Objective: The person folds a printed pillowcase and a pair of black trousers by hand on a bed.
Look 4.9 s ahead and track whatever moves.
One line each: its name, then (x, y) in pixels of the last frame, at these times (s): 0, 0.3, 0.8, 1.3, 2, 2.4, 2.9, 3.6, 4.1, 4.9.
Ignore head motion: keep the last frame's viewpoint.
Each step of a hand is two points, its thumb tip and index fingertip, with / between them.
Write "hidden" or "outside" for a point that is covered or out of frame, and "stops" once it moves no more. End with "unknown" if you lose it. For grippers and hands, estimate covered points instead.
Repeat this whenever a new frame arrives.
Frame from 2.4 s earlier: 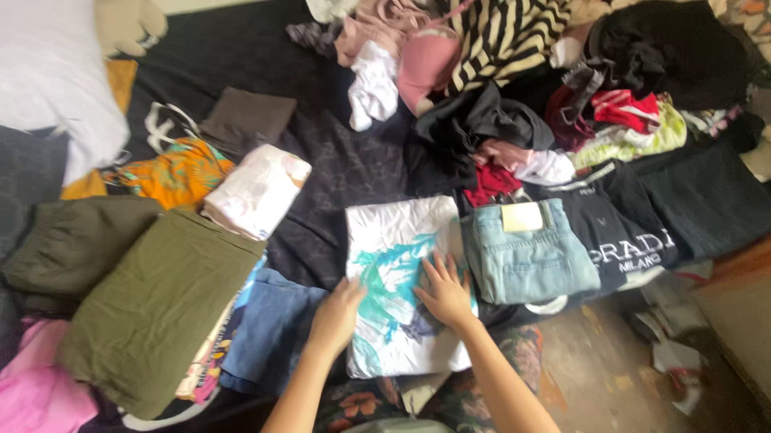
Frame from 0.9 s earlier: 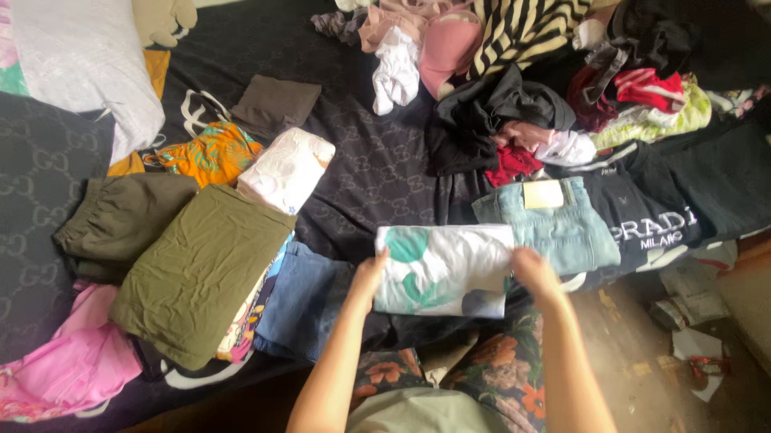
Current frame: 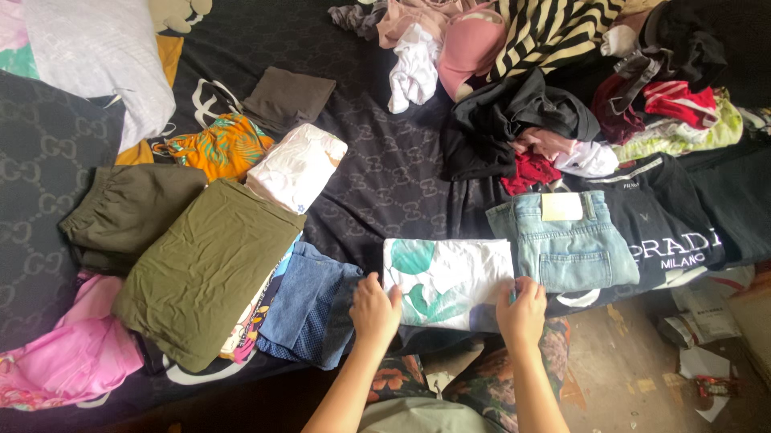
white pillowcase with teal leaf print: (448, 284) (448, 281) (445, 286) (442, 287) (453, 290) (452, 279) (337, 298) (82, 346) (62, 328) (62, 328)
left hand: (400, 284)/(380, 274) (446, 295)/(433, 262) (412, 281)/(378, 261) (407, 284)/(410, 274) (403, 290)/(400, 288) (366, 299)/(386, 289) (257, 354)/(268, 296) (85, 362)/(70, 368) (193, 295)/(135, 304) (423, 257)/(400, 231)
right hand: (504, 282)/(517, 278) (450, 289)/(462, 258) (501, 321)/(508, 305) (452, 355)/(447, 349) (456, 315)/(457, 309) (442, 320)/(450, 294) (357, 281)/(335, 259) (348, 312)/(336, 309) (399, 299)/(383, 292) (493, 157)/(500, 152)

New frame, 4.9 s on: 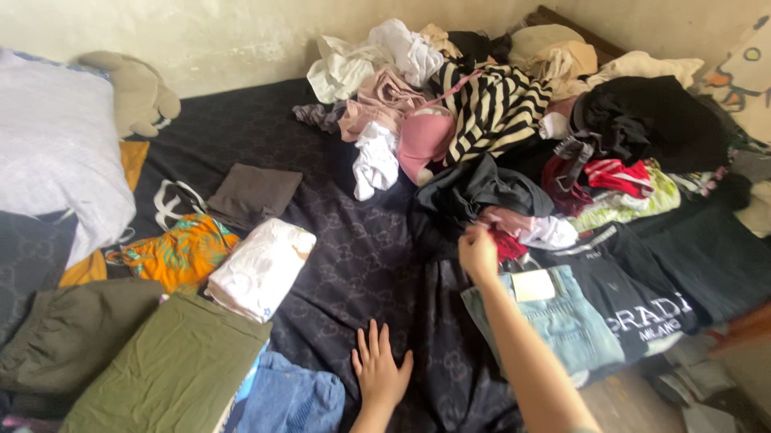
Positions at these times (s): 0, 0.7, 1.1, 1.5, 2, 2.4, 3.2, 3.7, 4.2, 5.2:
black strappy camisole top: (448, 210) (448, 210) (446, 231) (412, 147) (453, 324) (399, 369) (418, 171) (404, 351) (415, 430) (398, 309)
left hand: (409, 354)/(381, 326) (407, 357)/(384, 329) (409, 355)/(384, 327) (392, 333)/(377, 309) (297, 340)/(294, 322) (271, 318)/(266, 287) (263, 197)/(217, 152) outside/(330, 432) outside (339, 367)/(324, 359)
right hand: (464, 237)/(469, 231) (472, 169)/(471, 169) (447, 210)/(447, 210) (505, 132)/(508, 123) (603, 311)/(619, 310) (573, 410)/(547, 359) (550, 200)/(582, 166) (491, 415)/(497, 386) outside (456, 361)/(468, 323)

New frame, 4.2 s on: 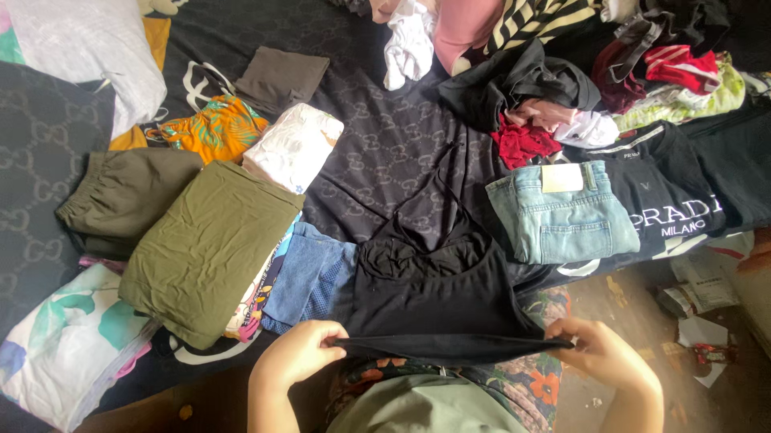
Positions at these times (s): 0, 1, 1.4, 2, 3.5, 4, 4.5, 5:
black strappy camisole top: (434, 295) (425, 200) (439, 183) (457, 196) (474, 231) (439, 258) (435, 268) (427, 268)
left hand: (343, 355)/(342, 348) (369, 243)/(355, 236) (349, 185)/(340, 154) (332, 165)/(328, 156) (438, 256)/(439, 231) (407, 232)/(396, 210) (429, 277)/(409, 240) (391, 290)/(367, 273)
right hand: (555, 349)/(551, 339) (476, 246)/(493, 213) (529, 195)/(538, 167) (591, 165)/(599, 161) (497, 215)/(505, 200) (488, 251)/(510, 241) (451, 250)/(459, 223) (463, 301)/(457, 299)

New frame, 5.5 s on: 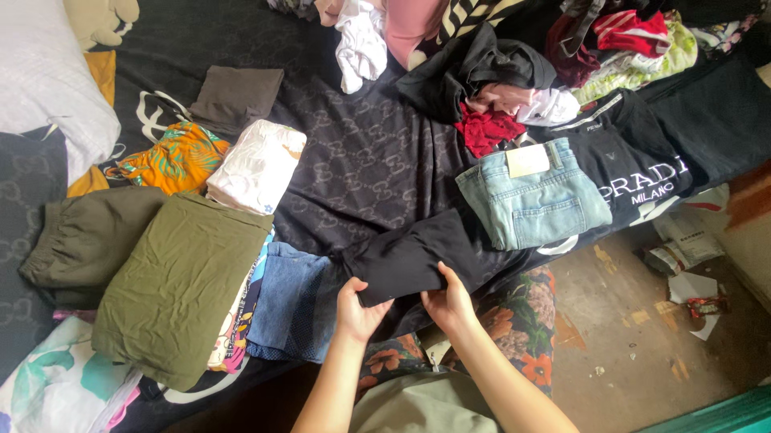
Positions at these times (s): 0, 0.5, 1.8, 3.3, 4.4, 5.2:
black strappy camisole top: (407, 259) (496, 229) (699, 140) outside stops
large charcoal-black garment: (479, 70) (479, 70) (479, 70) (416, 78) (444, 50) (588, 215)
left hand: (366, 282)/(379, 268) (451, 277)/(470, 242) (664, 162)/(644, 158) (338, 100)/(343, 87) (185, 46)/outside (437, 297)/(447, 294)
right hand: (443, 268)/(435, 270) (573, 236)/(541, 222) (668, 117)/(707, 95) outside (603, 42)/(617, 16) (566, 32)/(562, 22)

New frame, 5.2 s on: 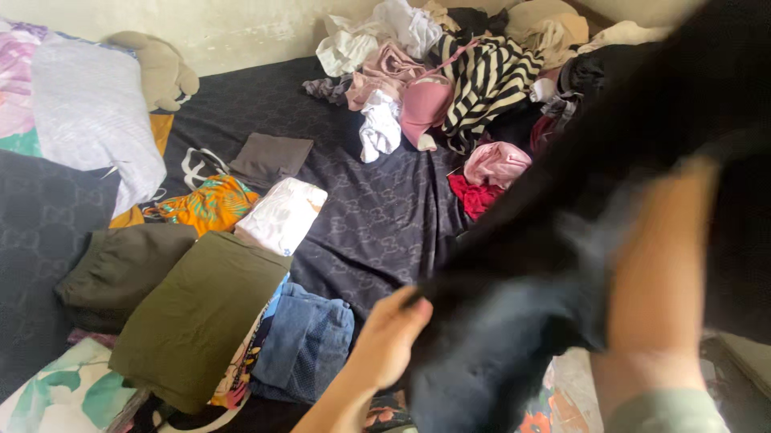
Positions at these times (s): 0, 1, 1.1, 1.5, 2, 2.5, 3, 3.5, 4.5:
large charcoal-black garment: (566, 259) (447, 249) (455, 253) (464, 182) (469, 136) (449, 161) (362, 207) (376, 256) (471, 215)
left hand: (426, 304)/(436, 305) (344, 308)/(349, 301) (345, 310)/(352, 305) (278, 159)/(300, 157) (202, 51)/(256, 49) (280, 39)/(302, 44) (291, 126)/(309, 120) (230, 250)/(271, 239) (227, 222)/(258, 204)
right hand: (540, 113)/(537, 106) (598, 284)/(611, 283) (611, 287)/(622, 282) (684, 154)/(671, 150) outside (770, 60)/outside (463, 216)/(450, 232) (507, 194)/(504, 202) outside

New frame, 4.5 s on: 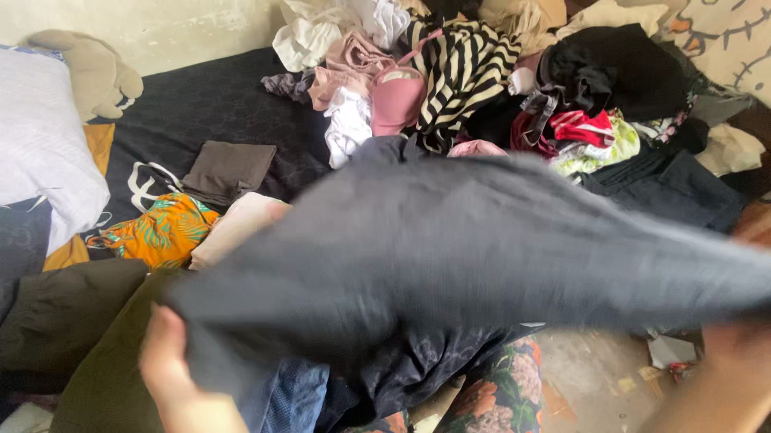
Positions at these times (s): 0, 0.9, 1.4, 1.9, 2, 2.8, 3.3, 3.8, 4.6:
large charcoal-black garment: (446, 247) (455, 246) (459, 248) (465, 255) (457, 256) (462, 259) (454, 251) (453, 256) (457, 250)
left hand: (159, 312)/(201, 275) (320, 238)/(326, 247) (312, 294)/(314, 293) (310, 349)/(305, 341) (311, 351)/(303, 346) (306, 348)/(296, 345) (309, 344)/(295, 338) (372, 202)/(356, 191) (370, 157)/(356, 155)
right hand: outside/(762, 234) (576, 244)/(589, 223) (618, 283)/(613, 280) (655, 293)/(646, 296) (638, 302)/(637, 305) (652, 306)/(642, 303) (631, 320)/(628, 323) (565, 208)/(568, 190) (563, 181)/(568, 174)

